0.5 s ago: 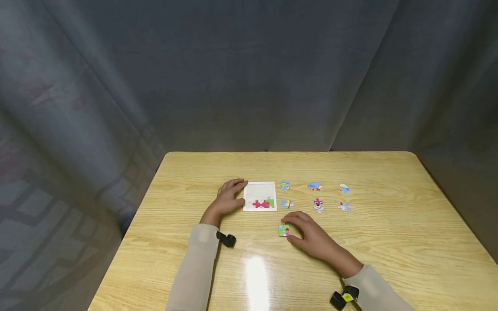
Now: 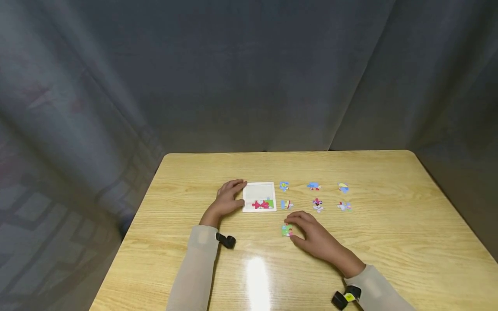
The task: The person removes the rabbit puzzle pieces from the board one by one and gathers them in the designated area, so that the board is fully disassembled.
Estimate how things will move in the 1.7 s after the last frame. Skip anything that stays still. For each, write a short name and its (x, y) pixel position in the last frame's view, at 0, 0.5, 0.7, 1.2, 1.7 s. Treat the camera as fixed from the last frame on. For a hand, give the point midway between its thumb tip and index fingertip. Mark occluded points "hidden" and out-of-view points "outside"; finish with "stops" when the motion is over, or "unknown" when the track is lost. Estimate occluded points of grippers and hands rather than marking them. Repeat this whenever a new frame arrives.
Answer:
right hand: (290, 232) (291, 232) (291, 232) (290, 230) (286, 220)

